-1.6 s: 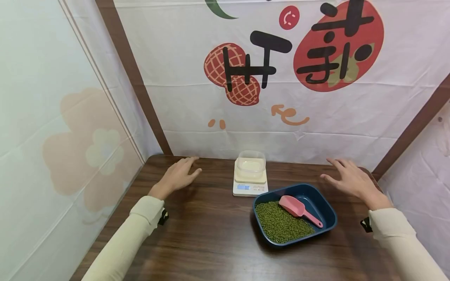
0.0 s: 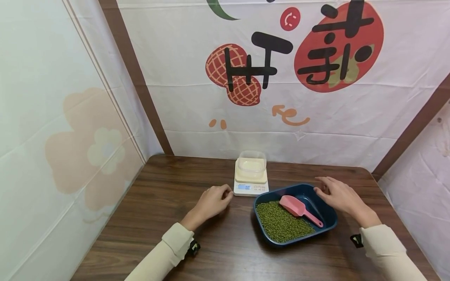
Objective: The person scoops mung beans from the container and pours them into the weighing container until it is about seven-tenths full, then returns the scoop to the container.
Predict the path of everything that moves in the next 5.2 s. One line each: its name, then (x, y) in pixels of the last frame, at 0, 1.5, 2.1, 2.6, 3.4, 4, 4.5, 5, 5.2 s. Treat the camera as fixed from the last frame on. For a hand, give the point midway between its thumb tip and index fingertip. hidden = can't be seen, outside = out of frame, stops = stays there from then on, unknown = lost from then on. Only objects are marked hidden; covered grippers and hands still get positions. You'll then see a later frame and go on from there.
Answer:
dark blue plastic tub of mung beans: (295, 214) (295, 214) (293, 215) (288, 216) (280, 218) (273, 220) (266, 222) stops
left hand: (223, 193) (247, 215) (244, 214) (240, 213) (232, 209) (225, 209) (220, 210) (220, 202) (220, 203)
right hand: (304, 184) (305, 190) (304, 192) (302, 195) (298, 202) (293, 206) (288, 207) (288, 208) (286, 204)

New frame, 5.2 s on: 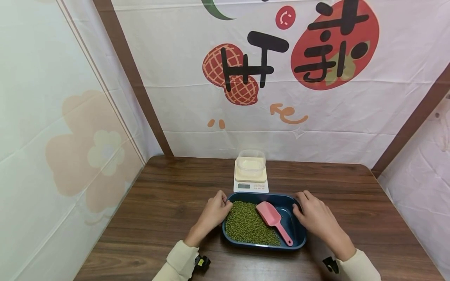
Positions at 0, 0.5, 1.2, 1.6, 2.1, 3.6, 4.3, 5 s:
pink plastic scoop: (271, 218) (271, 217) (269, 215) (269, 214) (268, 212) (286, 206) (283, 207) (275, 207)
right hand: (284, 202) (270, 218) (270, 228) (270, 223) (270, 215) (285, 205) (281, 207) (274, 207)

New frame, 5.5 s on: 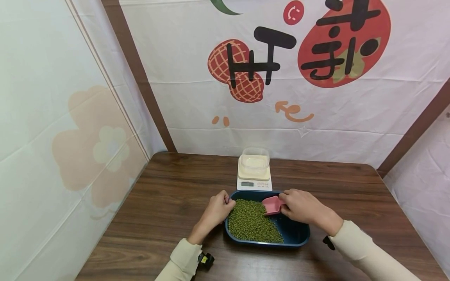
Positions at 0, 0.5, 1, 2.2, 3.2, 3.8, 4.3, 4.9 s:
pink plastic scoop: (275, 205) (271, 205) (268, 204) (261, 204) (255, 205) (250, 205) stops
right hand: (273, 206) (270, 206) (268, 205) (260, 205) (253, 205) (247, 207) stops

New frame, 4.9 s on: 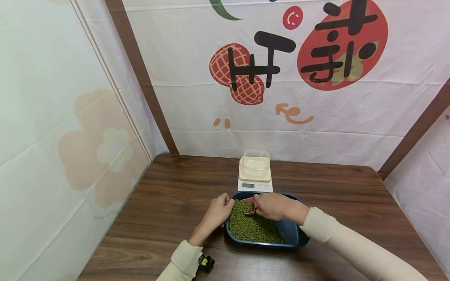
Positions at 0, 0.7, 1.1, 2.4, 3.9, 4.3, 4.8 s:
pink plastic scoop: (250, 206) (250, 206) (252, 204) (256, 197) (260, 180) (262, 174) (266, 167)
right hand: (249, 207) (250, 207) (253, 205) (260, 201) (262, 184) (263, 178) (268, 172)

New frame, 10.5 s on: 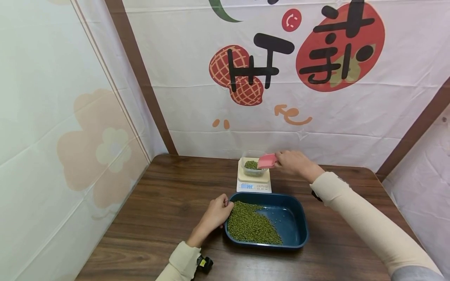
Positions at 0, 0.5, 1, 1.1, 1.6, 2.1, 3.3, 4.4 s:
pink plastic scoop: (269, 161) (270, 163) (271, 167) (271, 168) (272, 172) (274, 183) (285, 198) (291, 209)
right hand: (268, 163) (271, 165) (273, 169) (272, 170) (274, 176) (277, 186) (287, 198) (289, 207)

